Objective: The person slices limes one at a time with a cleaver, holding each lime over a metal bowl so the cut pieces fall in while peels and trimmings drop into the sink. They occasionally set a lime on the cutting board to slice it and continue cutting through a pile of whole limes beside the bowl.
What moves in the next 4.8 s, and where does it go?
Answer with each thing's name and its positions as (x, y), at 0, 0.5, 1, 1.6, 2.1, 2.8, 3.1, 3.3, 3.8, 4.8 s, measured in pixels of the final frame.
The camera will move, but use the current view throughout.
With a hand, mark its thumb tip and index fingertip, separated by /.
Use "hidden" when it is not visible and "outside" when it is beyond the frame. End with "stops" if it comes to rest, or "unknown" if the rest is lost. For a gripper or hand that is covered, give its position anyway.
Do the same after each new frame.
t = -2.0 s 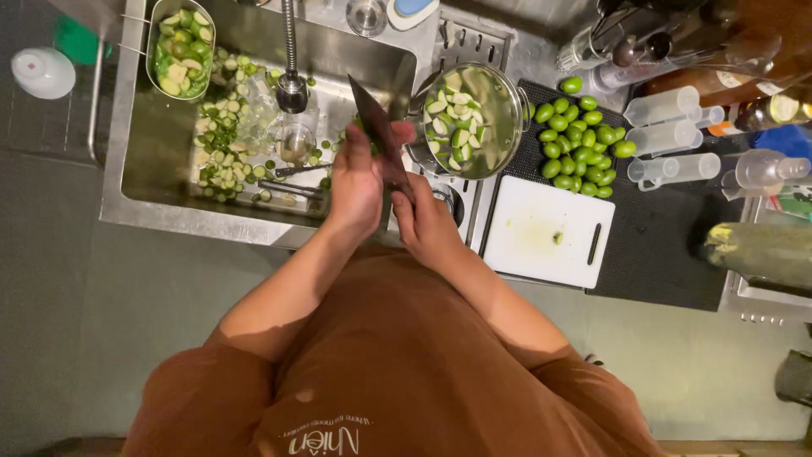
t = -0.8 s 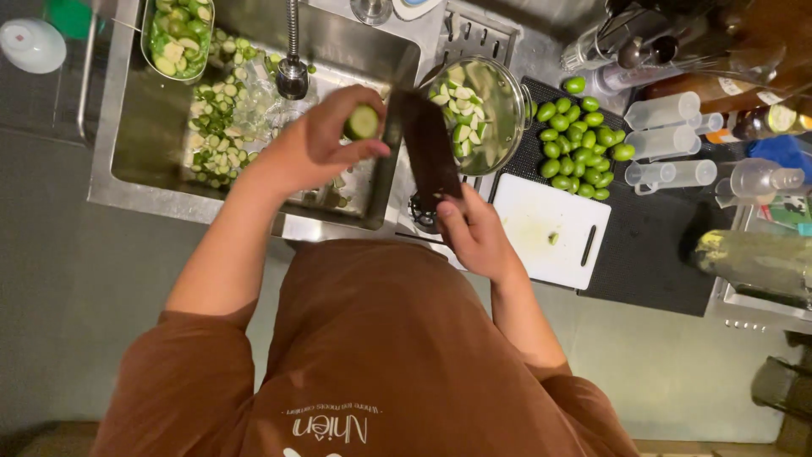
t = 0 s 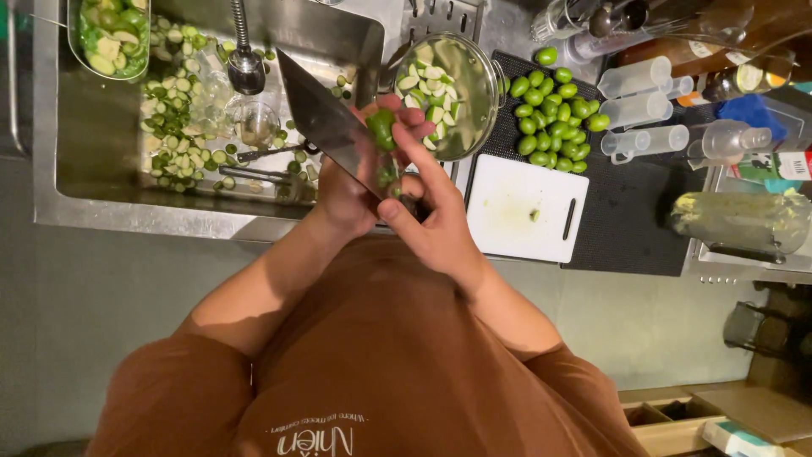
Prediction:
steel cleaver: (337, 131) (338, 137) (400, 108) (339, 87) (353, 88) (435, 90) (470, 110) (474, 118) (458, 114) (351, 139)
trimmed green lime: (382, 127) (380, 129) (379, 132) (347, 128) (349, 128) (314, 93) (334, 129) (337, 138) (348, 137) (380, 137)
steel pot with lime pieces: (439, 98) (439, 98) (439, 98) (439, 98) (439, 98) (439, 98) (432, 97) (420, 102) (417, 125) (430, 127)
left hand: (351, 124)/(394, 103) (363, 129)/(388, 108) (392, 148)/(391, 109) (368, 141)/(357, 111) (350, 128)/(349, 106) (333, 84)/(320, 73) (358, 117)/(349, 119) (359, 129)/(349, 143) (337, 144)/(337, 143) (370, 144)/(383, 123)
right hand: (383, 206)/(403, 132) (383, 209)/(405, 131) (427, 186)/(409, 140) (373, 171)/(383, 126) (369, 166)/(380, 125) (428, 126)/(452, 103) (457, 141)/(463, 141) (458, 144)/(462, 146) (450, 145)/(456, 151) (390, 205)/(405, 139)

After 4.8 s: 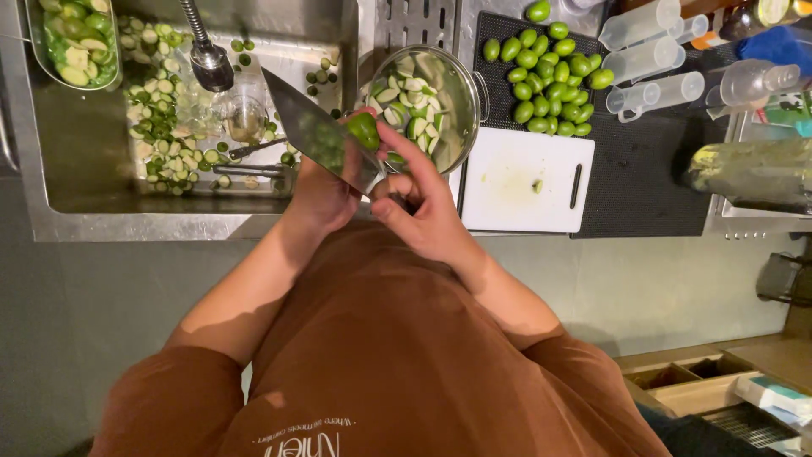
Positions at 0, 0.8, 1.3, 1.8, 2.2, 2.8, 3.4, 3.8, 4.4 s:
steel cleaver: (326, 137) (387, 95) (371, 100) (470, 80) (401, 95) (414, 87) (395, 96) (406, 87) (460, 69)
trimmed green lime: (363, 129) (358, 129) (374, 127) (388, 114) (393, 118) (390, 121) (364, 138) (377, 144) (421, 112)
left hand: (352, 139)/(366, 113) (361, 152)/(362, 106) (382, 147)/(378, 110) (395, 130)/(396, 94) (387, 116)/(404, 102) (404, 142)/(404, 107) (401, 158)/(404, 147) (417, 148)/(404, 127) (455, 105)/(463, 94)
right hand: (374, 204)/(387, 131) (430, 164)/(385, 151) (397, 178)/(406, 122) (466, 137)/(442, 125) (430, 176)/(415, 124) (429, 169)/(410, 139) (425, 168)/(385, 145) (410, 167)/(394, 156) (432, 149)/(431, 146)

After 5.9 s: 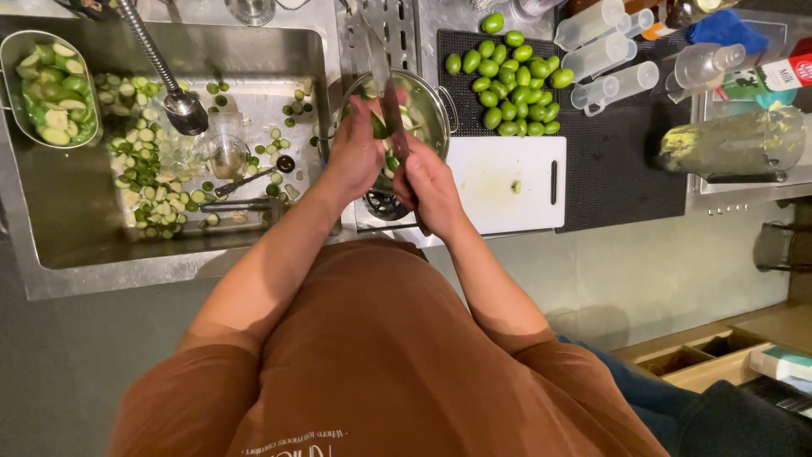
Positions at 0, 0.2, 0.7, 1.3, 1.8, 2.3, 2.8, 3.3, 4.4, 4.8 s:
steel cleaver: (386, 91) (388, 96) (385, 103) (407, 111) (357, 128) (301, 129) (310, 130) (319, 141) (348, 103) (426, 105)
trimmed green lime: (379, 126) (381, 127) (382, 128) (343, 120) (293, 147) (307, 147) (321, 148) (311, 157) (335, 147) (357, 120)
left hand: (350, 100)/(401, 99) (352, 102)/(408, 104) (360, 122)/(417, 104) (355, 101)/(371, 106) (265, 137)/(296, 123) (274, 145)/(324, 126) (290, 143)/(336, 126) (287, 166)/(349, 128) (349, 129)/(360, 115) (375, 102)/(379, 101)
right hand: (413, 158)/(394, 131) (416, 160)/(396, 135) (415, 167)/(394, 136) (410, 160)/(408, 122) (405, 180)/(378, 146) (351, 205)/(329, 153) (352, 211)/(335, 152) (361, 218)/(343, 164) (363, 177)/(355, 149) (429, 162)/(412, 138)

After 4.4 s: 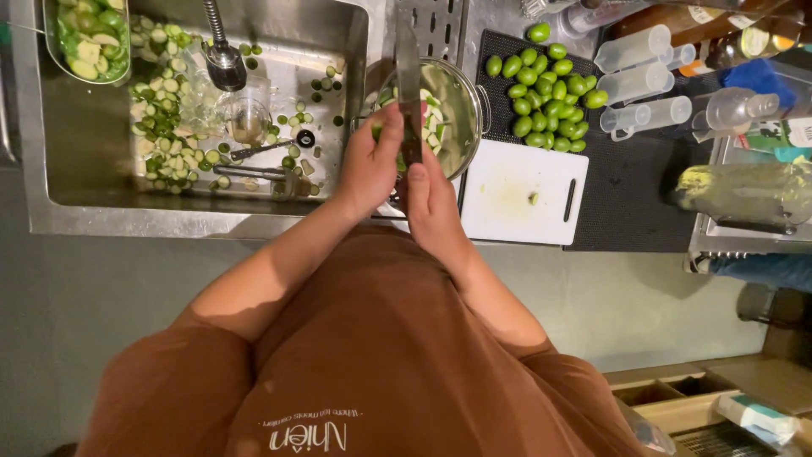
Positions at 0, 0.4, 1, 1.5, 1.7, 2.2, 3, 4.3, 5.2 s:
steel cleaver: (409, 89) (478, 103) (475, 98) (459, 107) (435, 110) (429, 126) (422, 150) (469, 108) (384, 108)
trimmed green lime: (379, 132) (400, 108) (398, 120) (418, 115) (414, 120) (418, 126) (419, 140) (406, 115) (382, 136)
left hand: (399, 116)/(408, 104) (423, 93)/(424, 92) (421, 124)/(421, 106) (411, 117)/(422, 96) (406, 120)/(420, 103) (406, 129)/(423, 114) (412, 134)/(446, 132) (390, 117)/(402, 96) (400, 141)/(393, 126)
right hand: (412, 166)/(406, 136) (472, 160)/(457, 134) (465, 161)/(460, 137) (470, 170)/(440, 141) (451, 179)/(437, 136) (438, 188)/(434, 136) (428, 196)/(430, 153) (482, 163)/(451, 146) (400, 184)/(418, 130)

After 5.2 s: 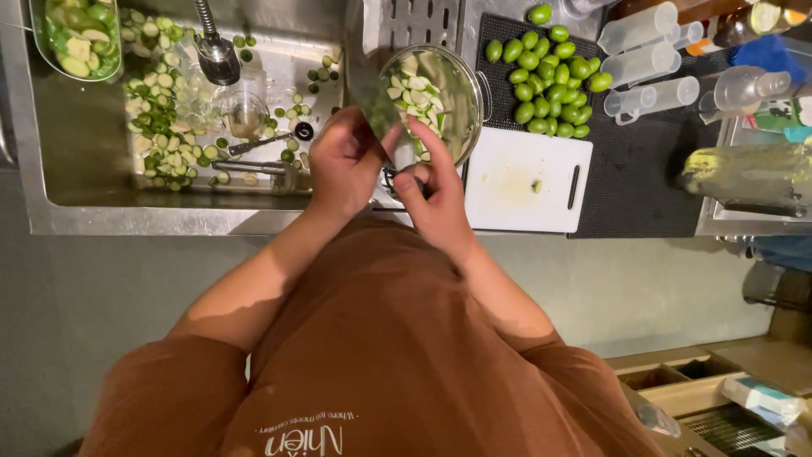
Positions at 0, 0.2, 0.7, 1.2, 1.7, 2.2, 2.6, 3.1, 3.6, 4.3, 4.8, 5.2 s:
steel cleaver: (376, 102) (408, 110) (443, 118) (407, 106) (373, 131) (375, 134) (359, 140) (368, 108) (405, 125) hidden hidden (536, 127)
trimmed green lime: (376, 131) (398, 128) (363, 110) (385, 119) hidden hidden hidden hidden (393, 157) hidden hidden hidden
small lime scrap: (535, 185) (535, 185) (535, 185) (535, 185) (535, 185) (535, 185) (535, 185) (535, 185) (535, 185) (535, 185) (515, 185) (501, 185)
left hand: (394, 136)/(386, 120) (401, 133)/(395, 113) (367, 118)/(356, 89) (381, 131)/(374, 115) (389, 158)/(394, 123) (391, 162)/(394, 135) (386, 169)/(388, 169) (394, 150)/(397, 131) (386, 165)/(391, 147) (344, 154)/(339, 136) (537, 192)/(551, 175) (484, 191)/(486, 176)
right hand: (394, 179)/(411, 124) (412, 174)/(425, 126) (446, 143)/(449, 116) (437, 171)/(421, 129) (411, 194)/(418, 130) (414, 204)/(411, 138) (410, 206)/(407, 135) (401, 187)/(411, 129) (414, 163)/(415, 120) (486, 180)/(484, 154) (614, 219)/(607, 200) (561, 178)/(556, 134)

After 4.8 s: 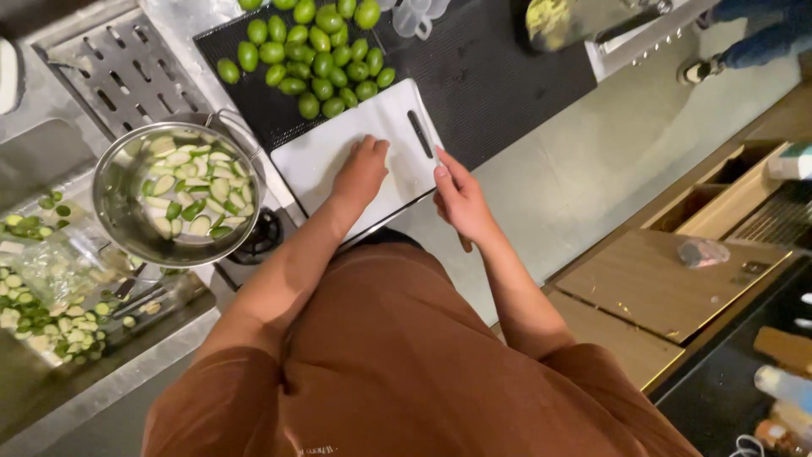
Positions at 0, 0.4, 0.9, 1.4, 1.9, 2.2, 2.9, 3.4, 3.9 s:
steel cleaver: hidden (252, 156) outside (80, 331) (293, 167) (471, 132) (428, 132) (370, 165) (348, 157)
whole green lime: hidden hidden hidden hidden hidden hidden (364, 129) (366, 180) (366, 177)
left hand: (384, 170)/(386, 146) (313, 211)/(304, 196) (65, 345)/(28, 350) outside (216, 64)/(174, 27) (388, 1)/outside (373, 136)/(355, 124) (375, 187)/(362, 175) (374, 182)/(363, 173)
right hand: (441, 168)/(434, 148) (314, 188)/(285, 146) (27, 358)/outside (144, 312)/(111, 297) (337, 200)/(309, 171) (487, 178)/(485, 149) (445, 172)/(455, 144) (417, 196)/(410, 181) (403, 186)/(390, 170)

